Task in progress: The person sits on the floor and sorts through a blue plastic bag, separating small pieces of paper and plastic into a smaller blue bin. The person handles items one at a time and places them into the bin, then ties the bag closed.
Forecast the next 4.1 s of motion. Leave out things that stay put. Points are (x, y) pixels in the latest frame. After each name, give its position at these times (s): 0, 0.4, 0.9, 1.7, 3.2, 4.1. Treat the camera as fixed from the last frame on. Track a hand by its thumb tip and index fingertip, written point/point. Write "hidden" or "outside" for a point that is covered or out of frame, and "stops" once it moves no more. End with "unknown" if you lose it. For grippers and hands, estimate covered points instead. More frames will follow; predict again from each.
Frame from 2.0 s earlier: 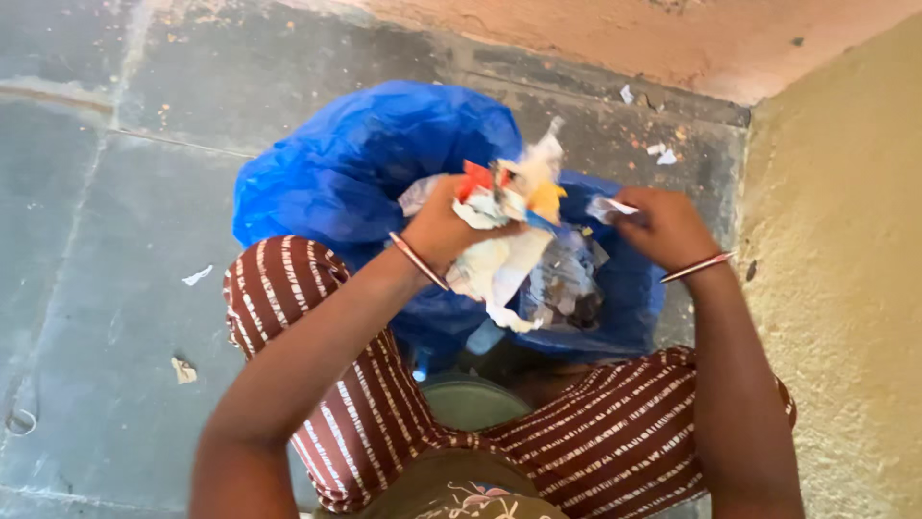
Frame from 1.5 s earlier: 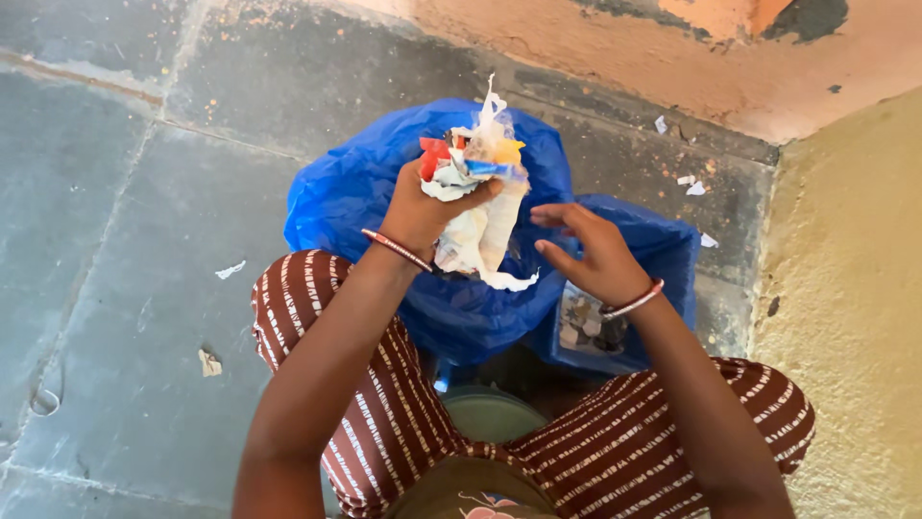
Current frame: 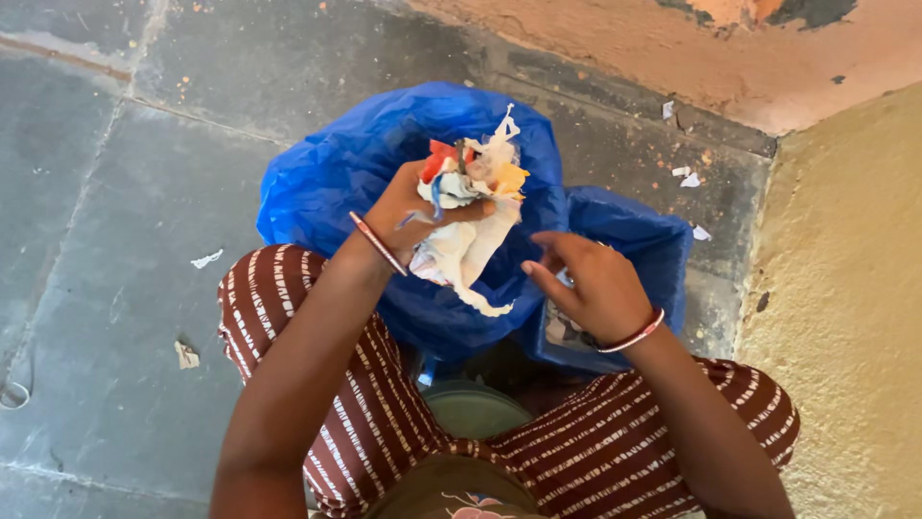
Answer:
bunch of mixed paper and plastic scraps: (467, 199) (487, 217) (452, 183) (479, 180) (458, 155) (415, 131)
white printed foil wrapper: hidden hidden (515, 249) (487, 212) stops
black and white plastic strip: hidden hidden hidden (470, 256) (468, 281) (489, 362)
red wrapper: (438, 159) (482, 186) (421, 150) (475, 162) (430, 155) (387, 139)
yellow wrapper scrap: (510, 179) (523, 195) (486, 162) (508, 167) (487, 137) (431, 113)
left hand: (488, 213)/(492, 177) (502, 224)/(498, 198) (462, 205)/(464, 165) (490, 190)/(482, 155) (474, 173)/(470, 146) (425, 142)/(419, 128)
right hand: (530, 268)/(535, 242) (500, 259)/(505, 273) (523, 259)/(520, 270) (481, 275)/(463, 277) (518, 362)/(525, 361) (532, 466)/(543, 455)

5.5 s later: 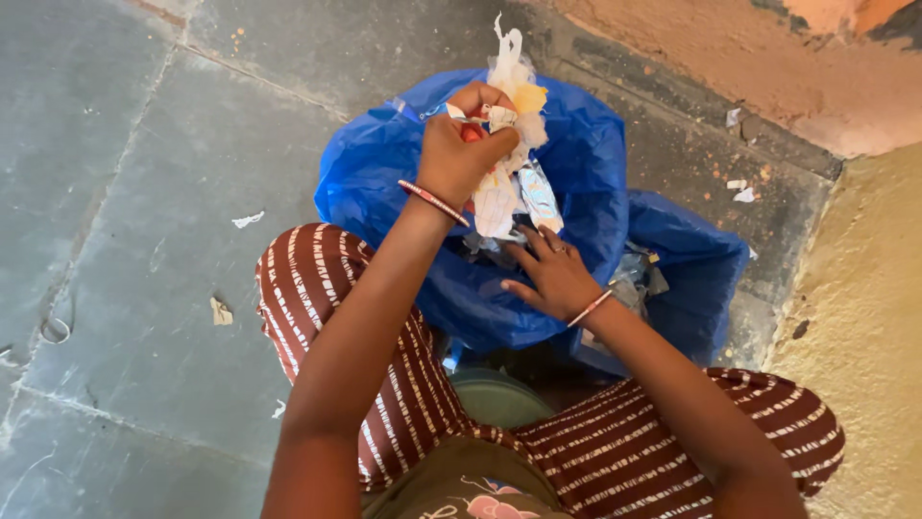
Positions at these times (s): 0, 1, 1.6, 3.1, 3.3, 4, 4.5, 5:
bunch of mixed paper and plastic scraps: (504, 123) (515, 105) (535, 124) (480, 84) (483, 93) (528, 121) (575, 151) (572, 146)
red wrapper: (471, 133) (491, 128) (507, 147) (518, 234) (533, 280) (487, 180) stops
yellow wrapper scrap: (529, 98) (538, 92) (556, 113) (488, 49) (492, 60) (546, 95) (598, 134) (592, 128)
left hand: (515, 133)/(510, 118) (527, 126)/(519, 111) (549, 145)/(541, 131) (490, 88)/(478, 74) (494, 100)/(482, 87) (544, 132)/(530, 116) (592, 169)/(582, 154) (587, 161)/(577, 147)
right hand: (506, 288)/(504, 240) (536, 234)/(546, 213) (547, 232)/(549, 246) (564, 282)/(565, 308) (565, 288)/(568, 313) (536, 270)/(550, 249) (544, 249)/(560, 242) (545, 270)/(562, 249)

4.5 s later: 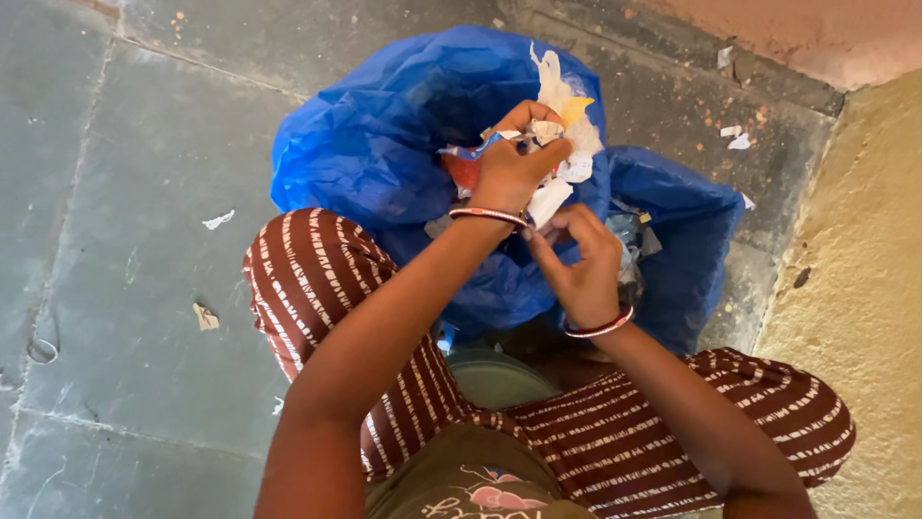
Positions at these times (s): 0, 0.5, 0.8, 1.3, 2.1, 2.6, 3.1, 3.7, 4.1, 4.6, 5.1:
bunch of mixed paper and plastic scraps: (552, 130) (549, 125) (572, 144) (544, 117) (521, 109) (537, 125) (547, 148) (516, 114) (538, 143) (538, 150) (530, 124)
small clear plastic scrap: hidden hidden hidden (568, 140) (573, 163) (515, 204) hidden hidden hidden hidden hidden
bubble wrap piece with red sticker: hidden hidden hidden hidden (534, 142) (542, 154) (545, 195) (543, 196) (553, 205) (563, 208) (599, 205)
yellow wrapper scrap: (575, 110) (569, 104) (598, 139) (568, 107) (546, 112) (559, 129) (567, 179) (538, 162) (555, 178) (556, 170) (554, 130)
left hand: (571, 147)/(560, 132) (565, 139)/(554, 125) (580, 169)/(572, 154) (551, 143)/(546, 123) (533, 130)/(529, 123) (540, 147)/(541, 136) (547, 161)/(547, 149) (509, 124)/(515, 109) (562, 184)/(550, 154) (546, 175)/(542, 146) (540, 142)/(539, 126)
right hand: (526, 236)/(542, 227) (529, 256)/(545, 233) (584, 207)/(579, 194) (542, 244)/(548, 242) (577, 213)/(571, 217) (555, 226)/(560, 209) (566, 205)/(561, 215) (569, 218)/(568, 227) (587, 214)/(576, 211) (608, 221)/(590, 202) (654, 226)/(631, 200)

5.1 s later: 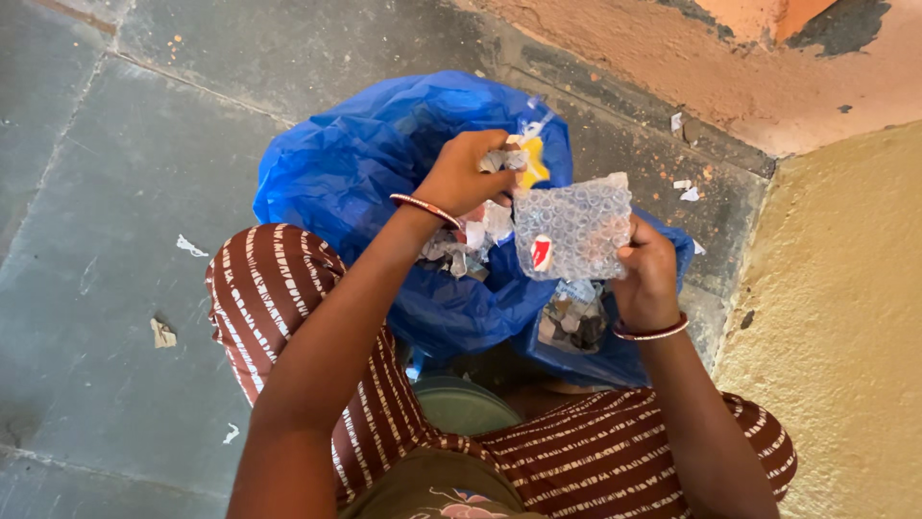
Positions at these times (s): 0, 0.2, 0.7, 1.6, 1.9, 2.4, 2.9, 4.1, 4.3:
bunch of mixed paper and plastic scraps: (510, 156) (523, 160) (494, 113) (558, 181) (564, 204) hidden hidden hidden hidden
bubble wrap piece with red sticker: (573, 231) (576, 234) (546, 227) (477, 262) stops
yellow wrapper scrap: (532, 161) (527, 169) (515, 187) stops
torn white paper strip: hidden hidden hidden (582, 172) (587, 200) (611, 205) (637, 215) (603, 226) (600, 221)
left hand: (519, 173)/(518, 159) (525, 187)/(534, 175) (501, 136)/(506, 136) (552, 179)/(545, 207) (556, 182)/(553, 215) (553, 198)/(537, 220) (515, 181)/(522, 190) (559, 221)/(558, 212) (563, 247)/(557, 239)
right hand: (624, 250)/(602, 226) (627, 252)/(603, 224) (591, 245)/(576, 229) (497, 279)/(503, 223) (611, 221)/(597, 174) (649, 208)/(649, 200) (667, 218)/(667, 211) (626, 229)/(628, 220) (620, 226)/(622, 218)

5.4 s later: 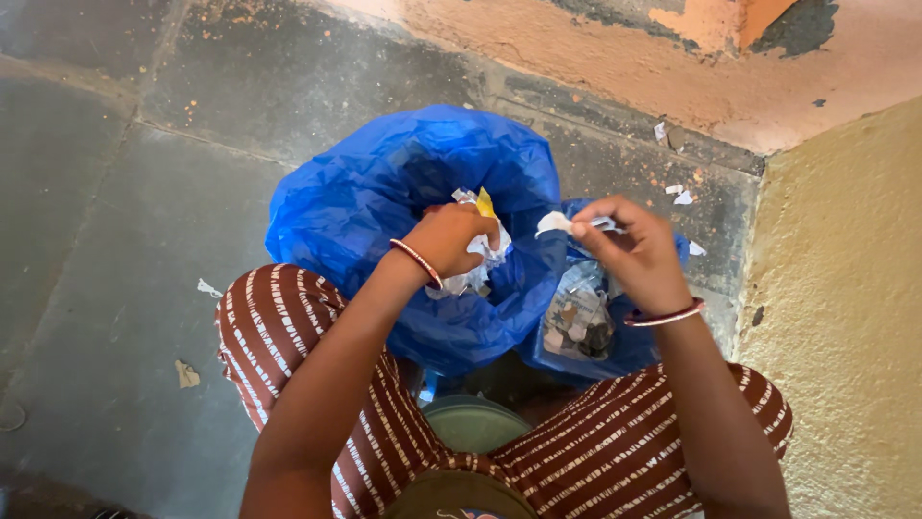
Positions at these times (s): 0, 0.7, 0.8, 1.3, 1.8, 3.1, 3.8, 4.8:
torn white paper strip: (559, 223) (519, 250) (520, 250) hidden hidden hidden hidden hidden
bunch of clear plastic and white paper: hidden hidden hidden hidden hidden (529, 277) (542, 289) (611, 275)
left hand: (478, 259)/(489, 248) (495, 266)/(492, 252) (493, 267)/(490, 253) (478, 251)/(477, 244) (511, 220)/(519, 184) (561, 322)/(559, 310) (541, 307)/(554, 301) (604, 272)/(611, 255)
right hand: (577, 232)/(578, 225) (533, 254)/(535, 240) (540, 249)/(543, 230) (597, 240)/(601, 223) (664, 250)/(676, 232) (773, 201)/(794, 191) (764, 221)/(774, 207) (632, 312)/(647, 249)

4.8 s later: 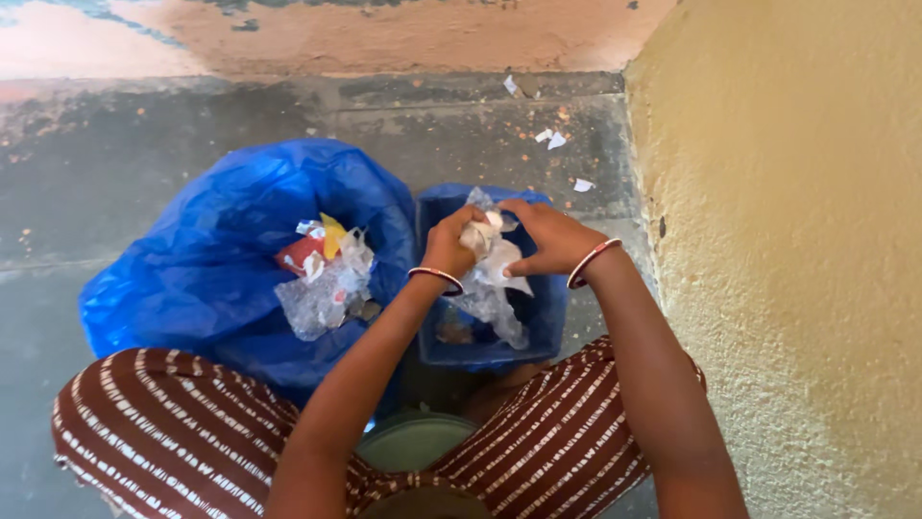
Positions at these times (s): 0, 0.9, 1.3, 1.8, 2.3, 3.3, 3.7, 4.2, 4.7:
bunch of clear plastic and white paper: (486, 245) (422, 234) (381, 241) (311, 228) (247, 218) (116, 197) (159, 183) (250, 173) (368, 207)
green and yellow snack packet: hidden (498, 237) (456, 210) hidden hidden (369, 301) stops
crumpled clear plastic bag: (493, 307) (448, 312) (421, 329) (393, 329) (387, 303) (334, 245) hidden hidden hidden
left hand: (486, 243)/(483, 224) (432, 245)/(418, 213) (390, 255)/(367, 222) (313, 234)/(285, 201) (259, 226)/(218, 193) (134, 187)/(69, 181) (175, 179)/(126, 169) (265, 177)/(219, 147) (373, 216)/(345, 181)
right hand: (508, 275)/(501, 209) (532, 230)/(526, 224) (485, 212)/(489, 204) (346, 268)/(341, 229) (361, 294)/(311, 225) (341, 258)/(342, 231) (334, 310)/(330, 261) (354, 306)/(343, 256) (403, 231)/(398, 222)

